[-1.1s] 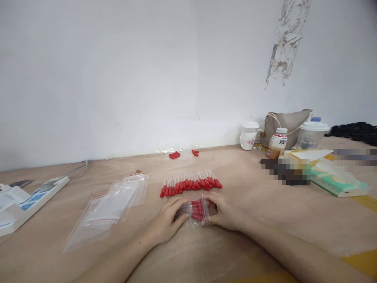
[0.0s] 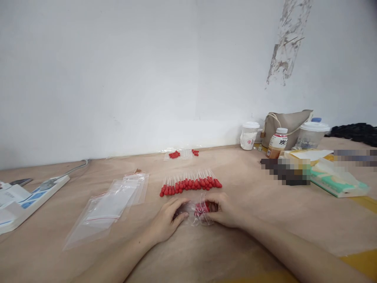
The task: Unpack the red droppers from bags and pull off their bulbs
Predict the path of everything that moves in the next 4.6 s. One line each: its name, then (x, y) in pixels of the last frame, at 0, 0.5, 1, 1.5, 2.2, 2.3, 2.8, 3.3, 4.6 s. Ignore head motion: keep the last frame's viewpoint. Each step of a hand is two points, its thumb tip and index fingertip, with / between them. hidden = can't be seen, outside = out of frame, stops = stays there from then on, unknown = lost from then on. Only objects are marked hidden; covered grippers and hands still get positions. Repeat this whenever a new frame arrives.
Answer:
bunch of red droppers: (200, 208) (211, 198) (234, 174) (225, 176) (224, 179) stops
right hand: (203, 217)/(201, 209) (214, 199)/(212, 197) (238, 169)/(237, 170) (225, 178)/(222, 176) (219, 181)/(218, 178) (219, 181)/(220, 176) (222, 179)/(221, 177) (225, 176)/(222, 175) (207, 220)/(212, 215)

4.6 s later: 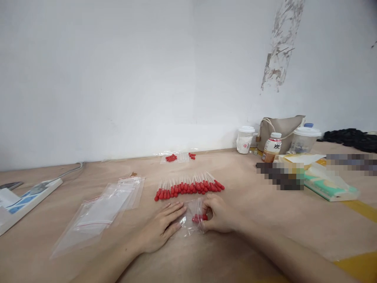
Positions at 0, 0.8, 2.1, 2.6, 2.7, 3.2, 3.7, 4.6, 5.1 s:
clear zip bag: (186, 219) (187, 219) (166, 234) (149, 220) (140, 217) (107, 205) stops
bunch of red droppers: (197, 219) (208, 211) (219, 183) stops
red dropper bulb: hidden hidden hidden hidden hidden (157, 198) (157, 198) (168, 185) (174, 203)
clear dropper tube: hidden hidden hidden hidden hidden (159, 187) (159, 187) (176, 178) (188, 204)
left hand: (180, 226)/(188, 208) (180, 226)/(187, 208) (171, 209)/(172, 207) (154, 199)/(150, 198) unknown
right hand: (201, 226)/(207, 220) (211, 217)/(208, 210) (221, 174)/(219, 182) (222, 182)/(217, 181) (222, 182)/(217, 181) (220, 178)/(217, 183) (221, 178)/(221, 187) (226, 174)/(221, 176) (196, 209)/(190, 198)

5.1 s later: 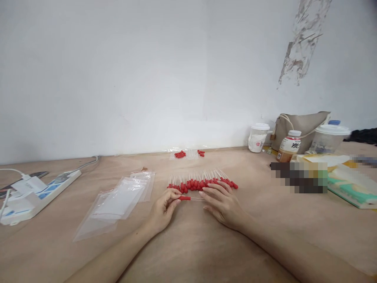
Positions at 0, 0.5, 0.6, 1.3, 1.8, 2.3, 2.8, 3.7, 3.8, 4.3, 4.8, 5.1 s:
red dropper bulb: (184, 198) (187, 201) (188, 201) (191, 208) (178, 203) (172, 200) (165, 207) (166, 204) stops
clear dropper tube: (198, 200) (198, 201) (197, 201) (198, 207) (208, 201) (202, 194) (196, 198) (193, 201) stops
red dropper bulb: hidden hidden hidden (168, 189) (168, 189) (168, 189) (168, 189) (166, 188) (170, 189) (189, 206) (189, 213) (189, 214)
clear dropper tube: hidden hidden hidden (170, 180) (170, 180) (170, 180) (170, 180) (172, 180) (180, 183) (200, 205) (198, 212) (197, 213)
left hand: (178, 200)/(181, 201) (188, 208)/(192, 198) (189, 206)/(193, 199) (188, 206)/(187, 212) (180, 206)/(180, 212) (171, 203)/(177, 195) (170, 209)/(168, 210) (165, 191)/(169, 185) (166, 196)/(171, 189) (184, 209)/(189, 204) (189, 214)/(187, 217) (185, 216)/(185, 220)
right hand: (207, 205)/(200, 194) (203, 203)/(198, 201) (202, 202)/(199, 203) (203, 207)/(202, 209) (213, 202)/(213, 207) (210, 198)/(206, 198) (195, 214)/(199, 207) (207, 199)/(204, 199) (207, 200)/(202, 188) (202, 206)/(197, 202) (203, 211)/(204, 214) (205, 211)/(206, 215)

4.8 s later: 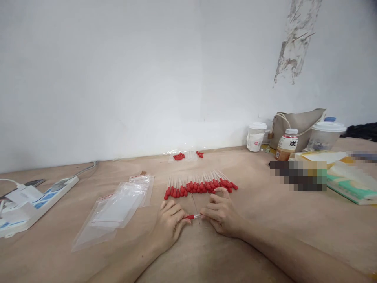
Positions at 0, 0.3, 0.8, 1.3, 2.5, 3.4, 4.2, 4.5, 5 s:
red dropper bulb: (190, 217) (190, 218) (151, 195) (161, 208) stops
clear dropper tube: (199, 215) (198, 217) (200, 199) (197, 206) (195, 207) hidden (200, 209) stops
red dropper bulb: hidden hidden (167, 196) (167, 196) (165, 189) (187, 213) (192, 233) (163, 203) (153, 203)
clear dropper tube: hidden hidden hidden hidden (170, 183) (199, 216) (201, 233) (214, 202) (209, 201)
left hand: (190, 218)/(188, 221) (186, 220)/(186, 224) (152, 199)/(154, 191) (162, 204)/(160, 200) (170, 188)/(167, 193) (189, 215)/(187, 215) (192, 233)/(192, 235) (169, 211)/(175, 210) (159, 204)/(158, 197)
right hand: (204, 214)/(205, 217) (206, 214)/(208, 218) (209, 202)/(206, 205) (198, 217)/(196, 208) (196, 208)/(198, 200) (203, 216)/(199, 205) (205, 227)/(211, 233) (218, 206)/(219, 213) (214, 203)/(212, 207)

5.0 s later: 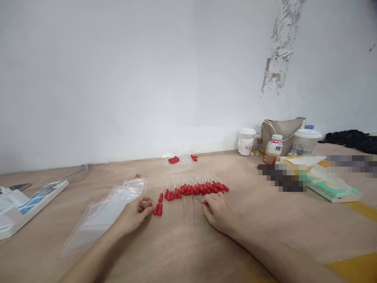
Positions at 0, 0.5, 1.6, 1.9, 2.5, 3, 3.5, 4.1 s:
clear dropper tube: (194, 211) (190, 210) (186, 212) stops
clear dropper tube: (201, 201) (194, 205) (188, 212) stops
red dropper bulb: hidden (166, 194) (176, 191) (178, 209) (183, 221) (167, 209) (149, 204) (153, 204)
clear dropper tube: hidden (169, 185) (185, 185) (192, 203) (191, 220) (198, 209) (191, 204) (190, 209)
left hand: (154, 206)/(152, 200) (155, 203)/(153, 200) (175, 193)/(178, 191) (172, 216)/(178, 212) (183, 223)/(185, 222) (165, 212)/(169, 210) (149, 204)/(150, 203) (147, 203)/(149, 197)
right hand: (207, 204)/(204, 208) (194, 218)/(193, 209) (194, 221)/(194, 216) (197, 217)/(197, 195) (193, 221)/(193, 223) (202, 210)/(200, 214) (196, 208)/(194, 208) (189, 225)/(187, 206)

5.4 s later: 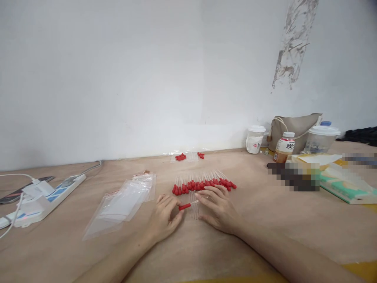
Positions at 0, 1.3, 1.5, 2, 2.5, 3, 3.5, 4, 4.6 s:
red dropper bulb: (184, 207) (180, 214) (176, 196) (160, 190) (163, 203) hidden hidden hidden hidden
clear dropper tube: (196, 203) (210, 201) (202, 201) (199, 199) (197, 204) (200, 205) (200, 205) hidden hidden
red dropper bulb: hidden hidden hidden (174, 190) (174, 190) (174, 188) (178, 187) (188, 208) (190, 214)
clear dropper tube: hidden hidden hidden (176, 181) (176, 181) (176, 179) (182, 179) (200, 207) (198, 214)
left hand: (182, 210)/(182, 210) (181, 216)/(184, 219) (173, 200)/(179, 195) (160, 193)/(158, 190) (166, 198)/(165, 199) (182, 189)/(178, 191) (179, 187)/(176, 192) (185, 210)/(185, 209) (192, 216)/(190, 214)
right hand: (201, 215)/(196, 196) (213, 204)/(213, 211) (210, 203)/(203, 202) (203, 200)/(202, 201) (193, 214)/(195, 201) (210, 195)/(209, 191) (212, 193)/(209, 190) (203, 209)/(197, 196) (197, 216)/(198, 216)

